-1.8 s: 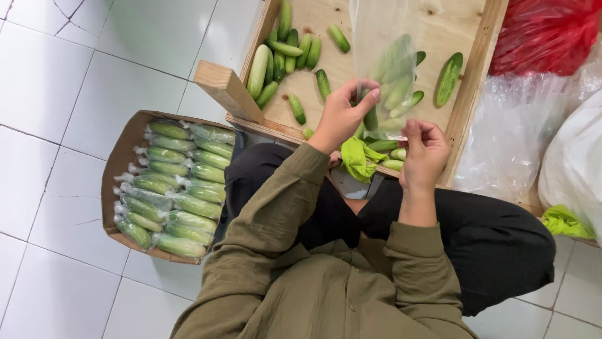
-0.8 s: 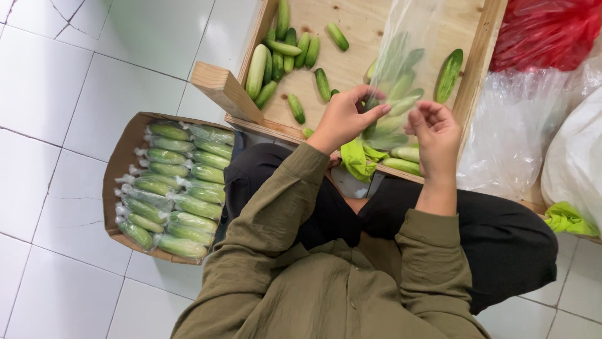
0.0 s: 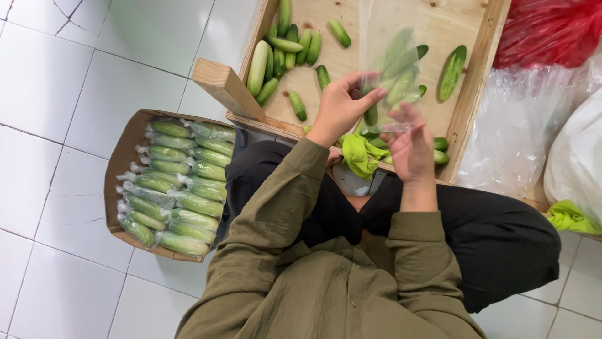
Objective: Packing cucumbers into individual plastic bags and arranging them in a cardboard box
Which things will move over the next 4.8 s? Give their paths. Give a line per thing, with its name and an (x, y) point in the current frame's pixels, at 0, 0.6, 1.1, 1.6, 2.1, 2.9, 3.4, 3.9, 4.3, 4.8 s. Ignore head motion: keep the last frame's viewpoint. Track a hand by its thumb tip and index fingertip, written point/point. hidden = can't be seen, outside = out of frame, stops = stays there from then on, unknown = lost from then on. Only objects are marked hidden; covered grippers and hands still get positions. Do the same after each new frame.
cucumber in a clear plastic bag: (384, 85) (362, 109) (357, 105) (358, 103) (359, 112) (360, 110) (356, 114) (405, 119) (415, 132) (403, 125)
left hand: (385, 94)/(378, 77) (367, 76)/(366, 85) (353, 72)/(351, 55) (352, 72)/(353, 59) (372, 83)/(378, 80) (366, 77)/(371, 74) (358, 72)/(371, 79) (407, 136)/(401, 147) (430, 150)/(407, 143) (412, 132)/(409, 137)
right hand: (424, 121)/(406, 105) (371, 130)/(358, 135) (360, 139)/(362, 126) (365, 128)/(367, 122) (370, 130)/(372, 124) (370, 129)/(376, 121) (366, 134)/(367, 128) (410, 106)/(407, 95) (485, 75)/(471, 92) (471, 112)/(469, 67)

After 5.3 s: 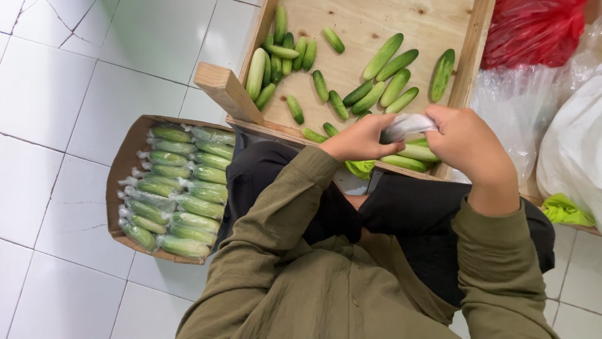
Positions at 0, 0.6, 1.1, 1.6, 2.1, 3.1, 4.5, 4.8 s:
cucumber in a clear plastic bag: (397, 130) (390, 127) (389, 125) (408, 113) (417, 139) (395, 112) (406, 125) (398, 130)
left hand: (404, 147)/(401, 135) (401, 137)/(386, 134) (380, 124)/(381, 123) (406, 122)/(411, 112) (437, 106)/(434, 109) (394, 107)/(387, 105) (410, 128)/(414, 119) (404, 120)/(411, 110)
right hand: (437, 135)/(438, 139) (435, 129)/(429, 134) (405, 130)/(394, 110) (413, 111)/(417, 93) (400, 125)/(408, 124) (386, 120)/(391, 111) (414, 121)/(418, 114) (410, 122)/(409, 122)

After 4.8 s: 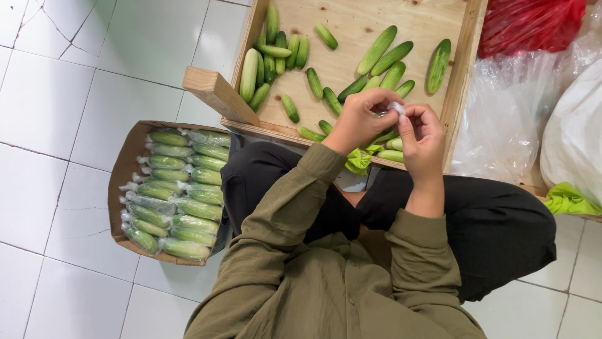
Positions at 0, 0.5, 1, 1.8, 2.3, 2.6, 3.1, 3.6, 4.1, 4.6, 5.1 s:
cucumber in a clear plastic bag: (390, 124) (388, 140) (404, 132) (380, 130) (190, 152) (162, 174) (165, 183) (156, 186) hidden hidden hidden
lime green cloth: (359, 160) (359, 160) (359, 160) (359, 160) (359, 160) (359, 160) (359, 160) (359, 160) (359, 160) (352, 149) (357, 154)
left hand: (397, 113)/(403, 104) (405, 118)/(409, 101) (416, 136)/(425, 106) (391, 93)/(387, 66) (159, 154)/(167, 135) (174, 206)/(166, 196) (175, 207)/(171, 203) (177, 206)/(170, 202) (209, 151)/(208, 142) (365, 89)/(365, 89) (336, 129)/(336, 132)
right hand: (403, 116)/(402, 116) (410, 114)/(410, 111) (435, 106)/(430, 108) (394, 114)/(392, 94) (209, 166)/(201, 142) (178, 183)/(170, 167) (181, 190)/(170, 186) (176, 194)/(158, 175) (232, 133)/(221, 118) (349, 167)/(357, 144) (363, 158)/(364, 157)

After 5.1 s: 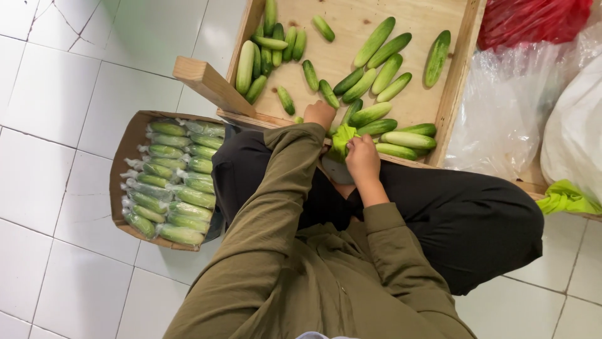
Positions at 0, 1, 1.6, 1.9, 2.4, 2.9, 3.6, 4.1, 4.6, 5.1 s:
lime green cloth: (344, 140) (384, 114) (393, 119) (358, 109) (371, 89) (392, 92) (364, 113) (396, 95) (363, 110) (398, 89)
pale-tipped green cucumber: hidden (361, 104) (365, 103) (362, 93) (360, 105) (369, 115) (365, 94) (372, 125) (364, 92) (369, 120)
left hand: (326, 115)/(327, 119) (365, 109)/(381, 100) (359, 96)/(375, 109) (350, 99)/(362, 92) (355, 90)/(367, 95) (371, 101)/(383, 103) (356, 91)/(368, 91) (377, 107)/(382, 98) (354, 85)/(363, 85) (376, 98)/(382, 105)
right hand: (349, 144)/(350, 143) (369, 114)/(400, 88) (423, 83)/(397, 85) (354, 119)/(369, 86) (367, 102)/(379, 74) (379, 99)/(388, 86) (353, 122)/(373, 95) (395, 80)/(387, 90) (353, 118)/(372, 90) (398, 81)/(386, 86)

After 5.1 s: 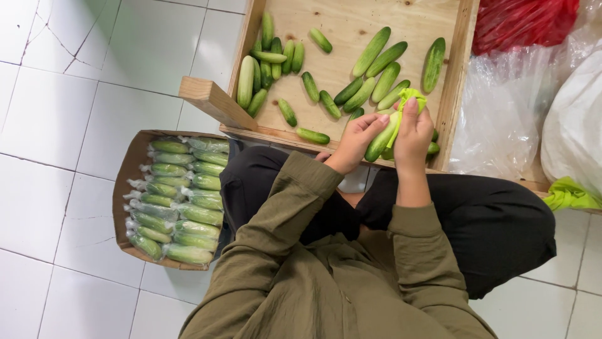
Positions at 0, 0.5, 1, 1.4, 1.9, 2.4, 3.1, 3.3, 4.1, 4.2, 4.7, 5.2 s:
lime green cloth: (406, 104) (378, 120) (398, 104) (373, 121) (397, 116) (367, 127) (379, 121) (378, 122) (374, 122) (367, 129) (378, 128) (367, 128)
pale-tipped green cucumber: (382, 137) (378, 117) (377, 133) (378, 114) (375, 136) (372, 108) (378, 108) (380, 109) (366, 113) (360, 110) (366, 109) (368, 107)
left hand: (388, 115)/(394, 121) (370, 101)/(381, 102) (379, 106)/(390, 101) (366, 104)/(374, 105) (384, 115)/(387, 108) (360, 102)/(367, 105) (369, 105)/(379, 104) (369, 108)/(380, 109) (364, 102)/(368, 111) (355, 100)/(359, 109) (358, 101)/(366, 112) (357, 102)/(363, 91)
right hand: (412, 98)/(397, 103) (376, 127)/(396, 103) (396, 105)/(389, 102) (363, 130)/(394, 103) (407, 101)/(404, 100) (356, 134)/(386, 104) (375, 124)/(382, 108) (370, 127)/(393, 107) (371, 124)/(383, 108) (363, 133)/(376, 113) (374, 127)/(380, 113) (368, 138)/(376, 109)

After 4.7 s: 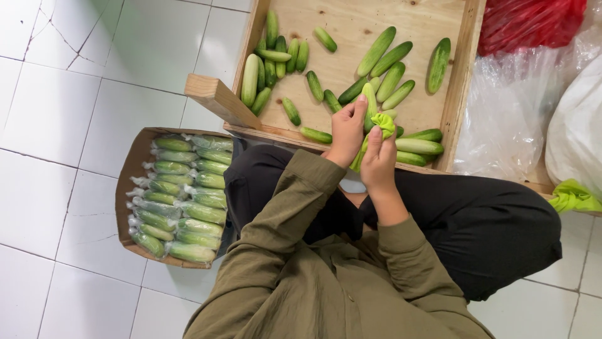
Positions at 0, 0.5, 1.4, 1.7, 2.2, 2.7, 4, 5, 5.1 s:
lime green cloth: (381, 126) (371, 127) (397, 108) (368, 133) (399, 105) (371, 151) (361, 137) (356, 138) (352, 152)
pale-tipped green cucumber: (369, 107) (372, 105) (381, 138) (370, 113) (382, 130) (374, 119) (361, 107) (354, 110) (350, 110)
left hand: (362, 99)/(369, 110) (361, 101)/(366, 90) (393, 114)/(396, 114) (368, 101)/(374, 98) (388, 109)/(389, 106) (376, 99)/(381, 99) (349, 92)/(366, 91) (344, 95)/(351, 102) (340, 93)/(345, 100)
right hand: (377, 125)/(383, 111) (371, 136)/(380, 107) (408, 107)/(411, 87) (375, 133)/(378, 110) (409, 104)/(410, 101) (396, 109)/(398, 109) (364, 127)/(372, 114) (359, 130)/(363, 121) (354, 141)/(359, 129)

